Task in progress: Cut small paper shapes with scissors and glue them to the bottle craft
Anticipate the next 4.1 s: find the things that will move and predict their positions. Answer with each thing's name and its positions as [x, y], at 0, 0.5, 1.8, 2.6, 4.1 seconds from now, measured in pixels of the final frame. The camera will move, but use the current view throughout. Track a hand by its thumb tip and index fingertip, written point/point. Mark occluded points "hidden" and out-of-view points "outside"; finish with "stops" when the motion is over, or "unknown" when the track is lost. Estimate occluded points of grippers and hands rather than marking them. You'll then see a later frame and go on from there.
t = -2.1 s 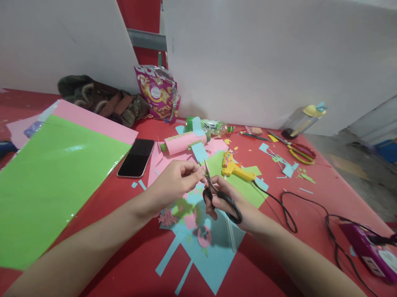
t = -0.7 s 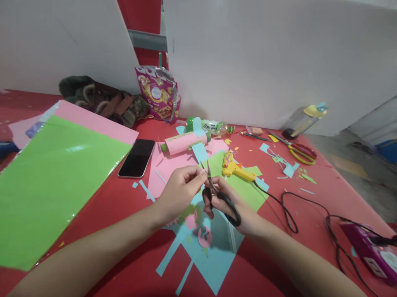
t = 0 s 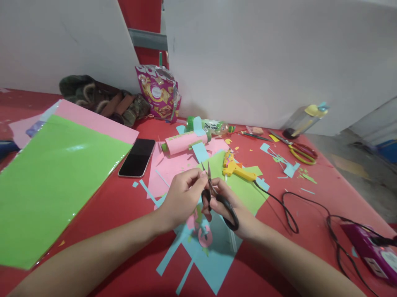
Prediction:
black-handled scissors: [213, 195] [212, 195] [212, 196] [212, 196] [232, 178]
small green paper piece: [208, 176] [208, 176] [209, 177] [209, 177] [214, 186]
left hand: [209, 174]/[207, 191] [210, 174]/[207, 191] [208, 176]/[205, 193] [209, 176]/[205, 193] [215, 188]/[204, 199]
right hand: [213, 201]/[210, 191] [211, 200]/[211, 191] [211, 200]/[209, 192] [210, 201]/[208, 193] [216, 191]/[229, 173]

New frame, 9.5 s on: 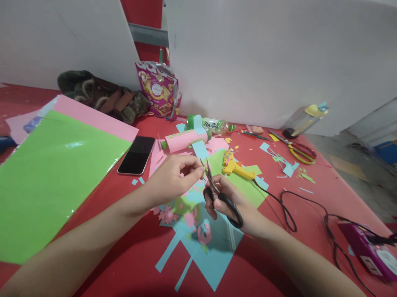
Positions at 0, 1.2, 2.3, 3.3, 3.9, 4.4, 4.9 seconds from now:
black-handled scissors: [215, 191] [215, 191] [214, 190] [236, 177] [237, 177] [226, 181] [216, 189]
small green paper piece: [205, 169] [205, 170] [205, 168] [216, 185] [216, 185] [211, 172] [208, 170]
left hand: [204, 170]/[199, 180] [203, 171]/[196, 181] [203, 169]/[198, 179] [213, 186]/[210, 197] [212, 183]/[211, 196] [208, 172]/[203, 182] [208, 169]/[200, 180]
right hand: [216, 202]/[212, 190] [213, 204]/[212, 190] [213, 200]/[212, 188] [217, 184]/[233, 172] [220, 184]/[235, 172] [214, 187]/[223, 174] [216, 202]/[213, 185]

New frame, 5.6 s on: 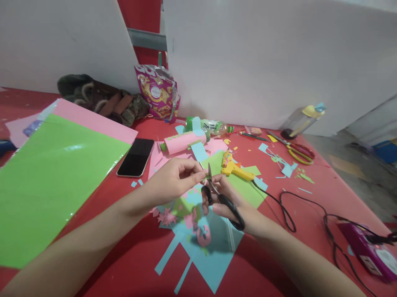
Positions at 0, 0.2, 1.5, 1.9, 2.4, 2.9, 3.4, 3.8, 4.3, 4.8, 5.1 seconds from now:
left hand: [208, 175]/[201, 184] [208, 175]/[199, 185] [207, 173]/[198, 184] [208, 172]/[199, 185] [207, 173]/[202, 186] [208, 174]/[203, 188] [207, 176]/[202, 190] [207, 177]/[201, 193] [208, 178]/[200, 194] [207, 178]/[200, 193] [206, 177]/[200, 191]
right hand: [214, 205]/[212, 187] [214, 207]/[213, 191] [214, 201]/[212, 189] [215, 200]/[213, 188] [213, 201]/[213, 188] [213, 203]/[212, 192] [213, 203]/[211, 193] [209, 203]/[210, 193] [206, 205]/[209, 197] [206, 205]/[209, 196] [206, 204]/[210, 193]

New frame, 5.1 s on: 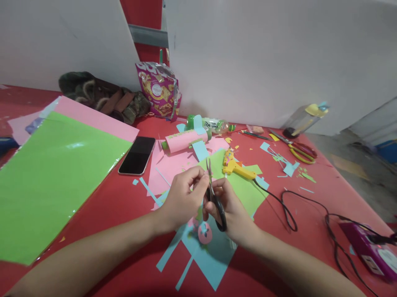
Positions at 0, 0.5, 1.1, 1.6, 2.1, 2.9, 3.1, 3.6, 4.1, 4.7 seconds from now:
black-handled scissors: [212, 193] [235, 175] [229, 185] [223, 189] [235, 180] [236, 178] [236, 178] [235, 178] [217, 191] [215, 194]
small green paper piece: [209, 177] [216, 186] [215, 195] [216, 191] [217, 188] [218, 186] [218, 188] [217, 186] [202, 164] [205, 172]
left hand: [207, 175]/[201, 189] [213, 183]/[202, 193] [208, 199]/[199, 206] [203, 198]/[201, 209] [213, 186]/[212, 194] [214, 190]/[209, 201] [214, 190]/[210, 201] [214, 185]/[212, 195] [200, 163]/[196, 172] [202, 171]/[199, 180]
right hand: [208, 202]/[212, 192] [219, 186]/[230, 172] [212, 203]/[226, 180] [216, 201]/[220, 181] [218, 191]/[234, 172] [216, 189]/[235, 172] [216, 190]/[234, 173] [216, 189]/[233, 173] [213, 197]/[214, 188] [211, 200]/[211, 191]

